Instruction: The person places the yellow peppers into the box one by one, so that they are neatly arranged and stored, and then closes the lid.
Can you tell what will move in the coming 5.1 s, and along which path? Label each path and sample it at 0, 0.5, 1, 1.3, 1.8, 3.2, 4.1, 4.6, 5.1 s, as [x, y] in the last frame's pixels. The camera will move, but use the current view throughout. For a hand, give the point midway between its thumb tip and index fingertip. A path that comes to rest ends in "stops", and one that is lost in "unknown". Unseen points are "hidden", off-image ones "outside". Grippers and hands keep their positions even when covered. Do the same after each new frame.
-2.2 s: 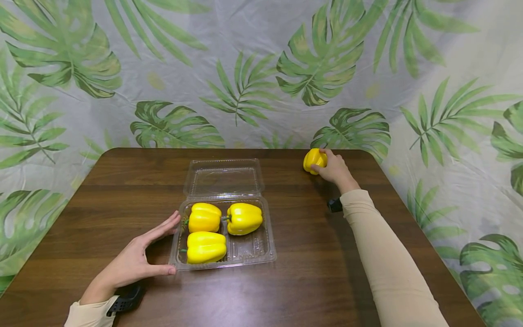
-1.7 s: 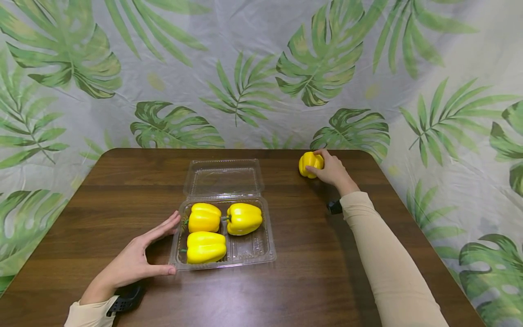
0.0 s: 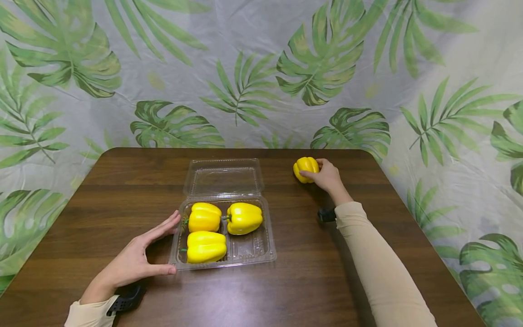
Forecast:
yellow bell pepper: [306, 170] [304, 172] [302, 173] [299, 172] [294, 177] [268, 212] [256, 233] stops
right hand: [312, 165] [310, 167] [306, 168] [303, 168] [297, 173] [268, 210] [256, 230] stops

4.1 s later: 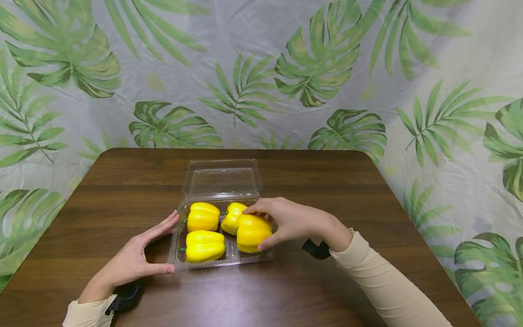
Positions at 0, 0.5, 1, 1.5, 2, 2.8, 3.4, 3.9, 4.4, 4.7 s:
yellow bell pepper: [254, 233] [251, 236] [253, 234] [249, 237] [247, 238] [248, 241] [246, 243] [245, 243] [248, 243] [251, 243]
right hand: [254, 230] [252, 233] [253, 230] [249, 234] [247, 236] [245, 234] [244, 237] [243, 238] [245, 236] [248, 236]

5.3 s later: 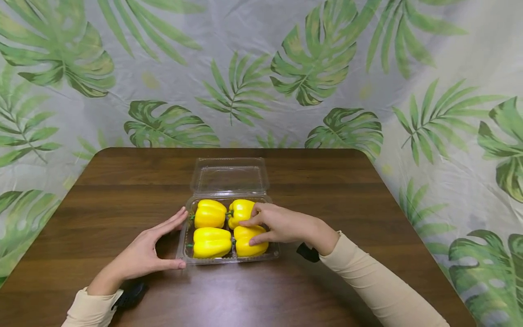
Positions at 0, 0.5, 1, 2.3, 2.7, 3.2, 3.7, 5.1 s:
left hand: [192, 237] [187, 220] [186, 197] [196, 192] [197, 187] [197, 177] [195, 167] [183, 205]
right hand: [249, 233] [261, 206] [273, 188] [270, 187] [271, 182] [273, 170] [274, 162] [284, 196]

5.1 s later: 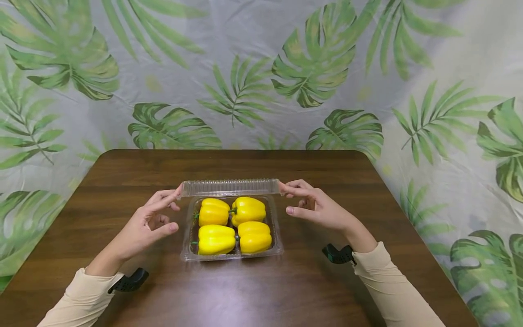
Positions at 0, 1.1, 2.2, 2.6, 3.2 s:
clear plastic clamshell box: [232, 220] [237, 205] stops
left hand: [186, 205] [198, 219] [204, 213] stops
right hand: [285, 196] [286, 216] [280, 206] stops

